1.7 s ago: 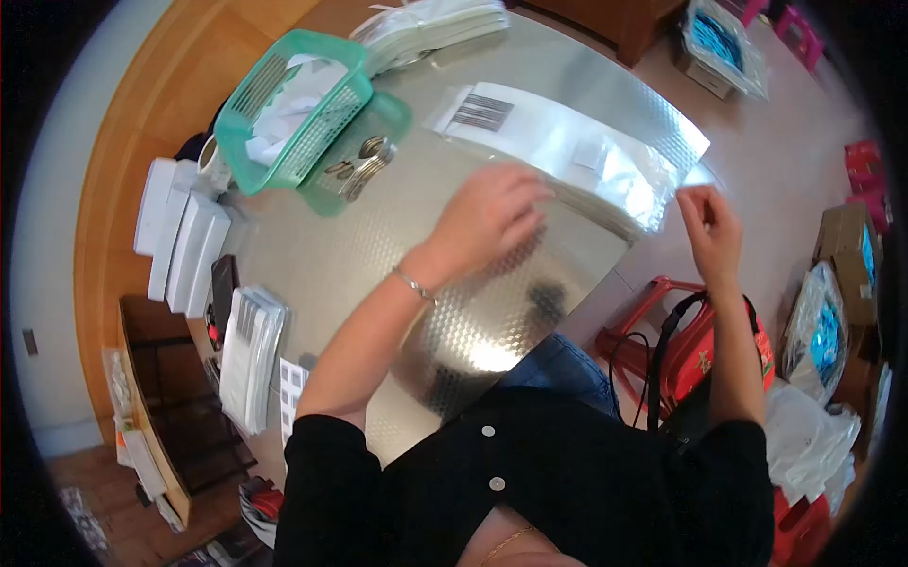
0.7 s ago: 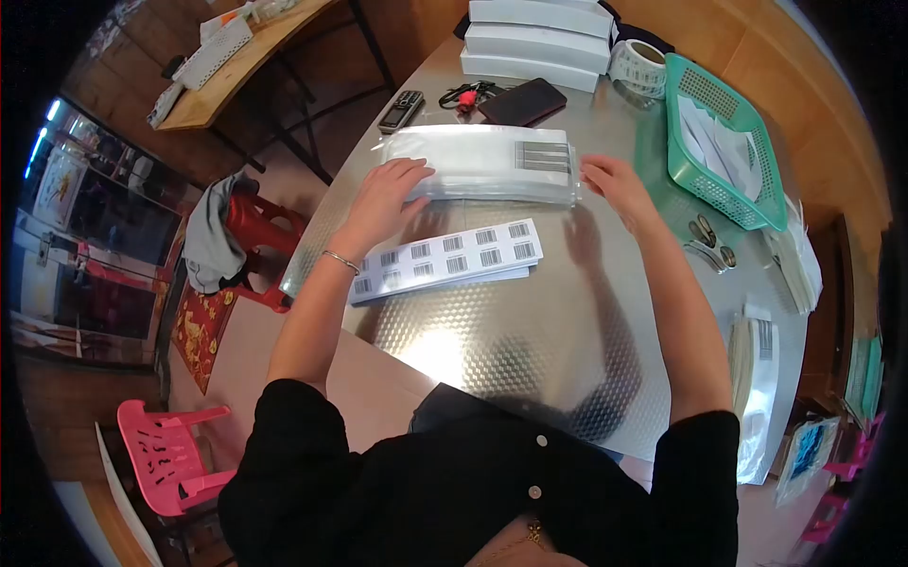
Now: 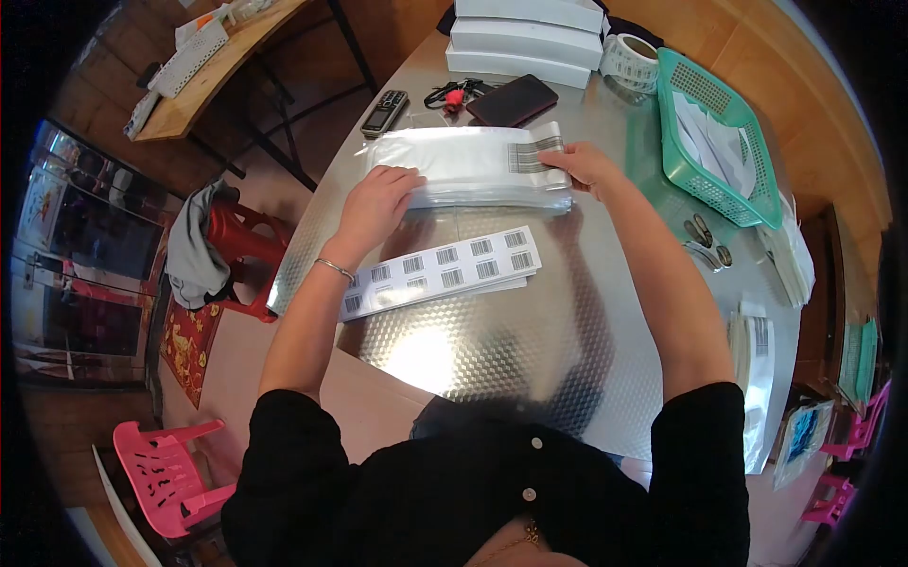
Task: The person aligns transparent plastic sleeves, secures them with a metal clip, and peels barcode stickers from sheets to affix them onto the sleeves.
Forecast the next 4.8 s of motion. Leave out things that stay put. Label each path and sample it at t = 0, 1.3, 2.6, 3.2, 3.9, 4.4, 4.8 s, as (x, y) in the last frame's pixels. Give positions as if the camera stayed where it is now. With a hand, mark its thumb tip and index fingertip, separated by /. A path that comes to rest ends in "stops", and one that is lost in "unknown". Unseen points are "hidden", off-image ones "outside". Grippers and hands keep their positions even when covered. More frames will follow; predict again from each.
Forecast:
bundle of clear plastic sleeves: (471, 155) (438, 70) (795, 219) (754, 234) (739, 238) (711, 233) (711, 242)
left hand: (408, 197)/(419, 182) (366, 31)/(385, 13) (790, 119)/(789, 95) (767, 72)/(769, 156) (768, 120)/(783, 159) (731, 107)/(736, 133) (758, 107)/(775, 132)
right hand: (535, 154)/(543, 164) (451, 13)/outside (830, 354)/(873, 307) (799, 360)/(867, 318) (780, 327)/(876, 323) unknown

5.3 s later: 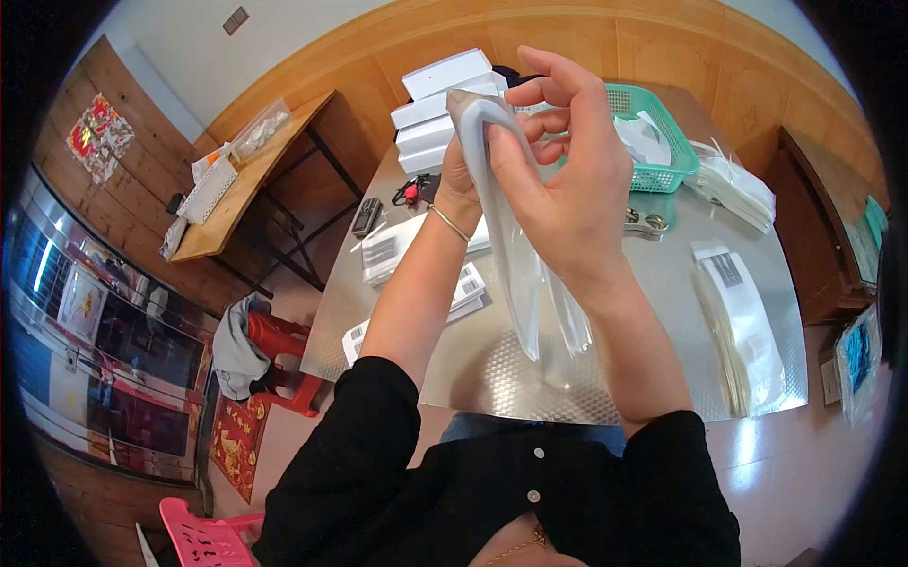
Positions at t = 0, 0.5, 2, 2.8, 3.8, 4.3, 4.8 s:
bundle of clear plastic sleeves: (485, 184) (487, 171) (514, 139) (522, 125) (542, 131) (591, 169) (597, 163)
left hand: (472, 114)/(521, 105) (458, 109)/(522, 92) (460, 142)/(479, 110) (507, 214)/(467, 114) (522, 178)/(535, 159) (556, 278)/(582, 257) (556, 292)/(577, 268)
right hand: (498, 134)/(529, 61) (502, 151)/(526, 73) (564, 118)/(553, 86) (517, 2)/outside outside outside outside

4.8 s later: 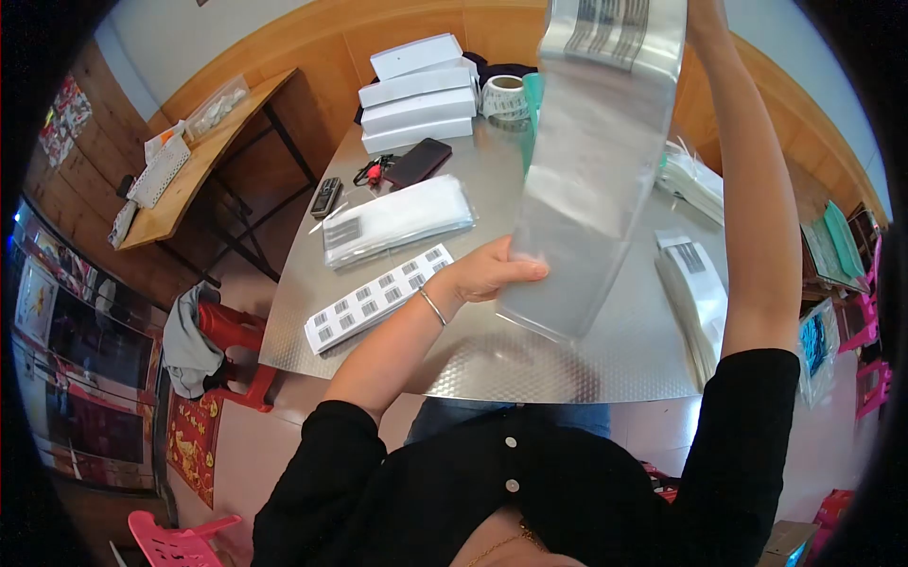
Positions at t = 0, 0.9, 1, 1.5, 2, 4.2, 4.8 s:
bundle of clear plastic sleeves: (596, 149) (590, 94) (589, 102) (576, 107) (579, 106) hidden (545, 109)
left hand: (544, 272)/(560, 250) (601, 236)/(641, 240) (602, 207)/(674, 230) (507, 185)/(577, 167) (486, 161)/(504, 144) unknown
right hand: outside outside outside outside (679, 40)/(676, 24) unknown

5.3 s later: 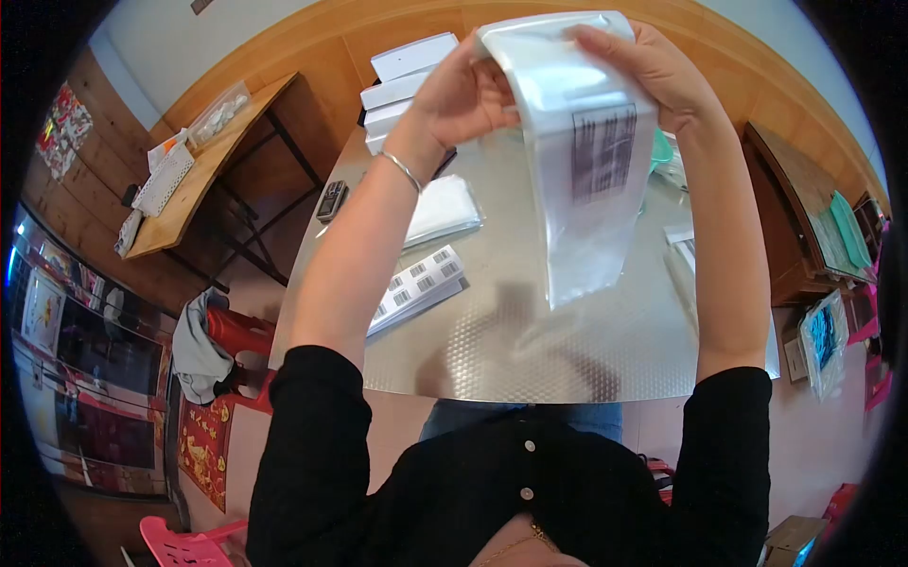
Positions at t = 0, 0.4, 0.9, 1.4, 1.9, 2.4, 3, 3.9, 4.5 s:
bundle of clear plastic sleeves: (585, 128) (576, 129) (590, 137) (584, 139) (563, 138) (563, 133) (540, 129) (560, 127) (571, 155)
metal spring clip: (631, 209) (631, 209) (631, 209) (631, 209) (631, 209) (631, 209) (631, 209) (585, 237) (708, 70)
left hand: (476, 30)/(529, 51) (506, 100)/(487, 70) (556, 70)/(582, 42) (550, 76)/(587, 53) (555, 57)/(575, 46) (546, 38)/(564, 42) (521, 49)/(539, 41) (534, 63)/(553, 56) (552, 82)/(575, 73)
right hand: (579, 33)/(568, 44) (584, 37)/(571, 46) (590, 51)/(576, 59) (598, 59)/(578, 68) (592, 136)/(575, 117) (579, 124)/(568, 115) (543, 229)/(545, 209) (575, 259)/(574, 223) (729, 19)/(721, 7)

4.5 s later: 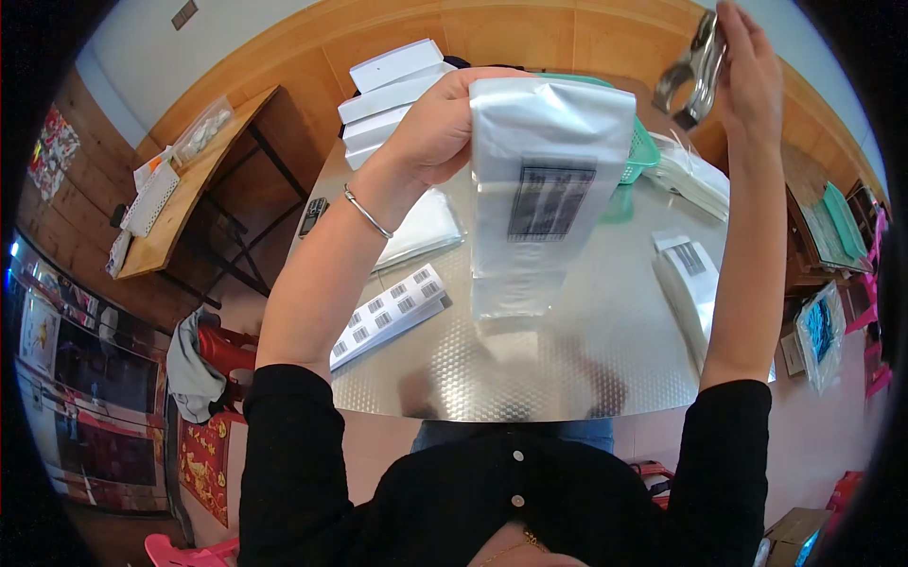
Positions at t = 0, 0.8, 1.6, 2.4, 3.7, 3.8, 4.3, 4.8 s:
bundle of clear plastic sleeves: (542, 177) (553, 174) (540, 157) (574, 295) (545, 299) stops
metal spring clip: (695, 71) (597, 79) (575, 62) (616, 150) (541, 197) stops
left hand: (518, 97)/(545, 85) (536, 90)/(561, 78) (506, 46)/(536, 39) (562, 371)/(572, 347) (523, 393)/(532, 367) (525, 390)/(532, 366) (530, 371)/(534, 344) (530, 289)/(524, 265)
right hand: (718, 14)/(709, 1) outside (565, 119)/(556, 87) (592, 253)/(586, 233) (571, 371)/(567, 349) (570, 366)/(567, 351) (579, 338)/(573, 340) (625, 277)/(615, 279)

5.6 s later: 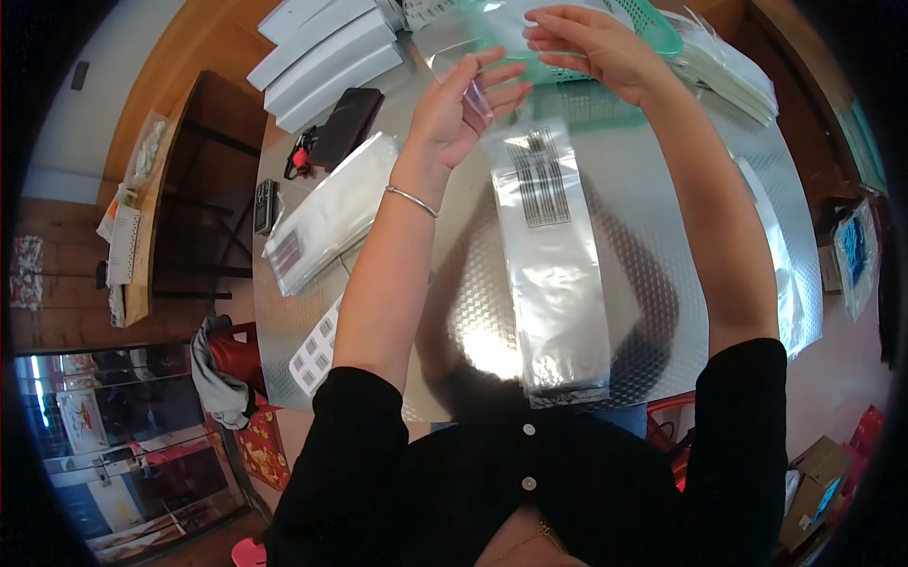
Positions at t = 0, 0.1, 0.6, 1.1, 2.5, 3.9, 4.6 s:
barcode sticker sheet: (318, 349) (318, 349) (318, 349) (318, 349) (334, 328) (325, 337) (338, 328)
left hand: (471, 54)/(501, 53) (466, 54)/(496, 52) (566, 270)/(589, 241) (546, 360)/(559, 346) (372, 319)/(342, 280) (350, 315)/(336, 292) (351, 300)/(345, 280)
right hand: (539, 15)/(527, 21) (545, 28)/(533, 35) (618, 189)/(605, 174) (590, 345)/(590, 333) (594, 231)/(589, 221) (602, 217)/(600, 206) (597, 216)/(595, 205)

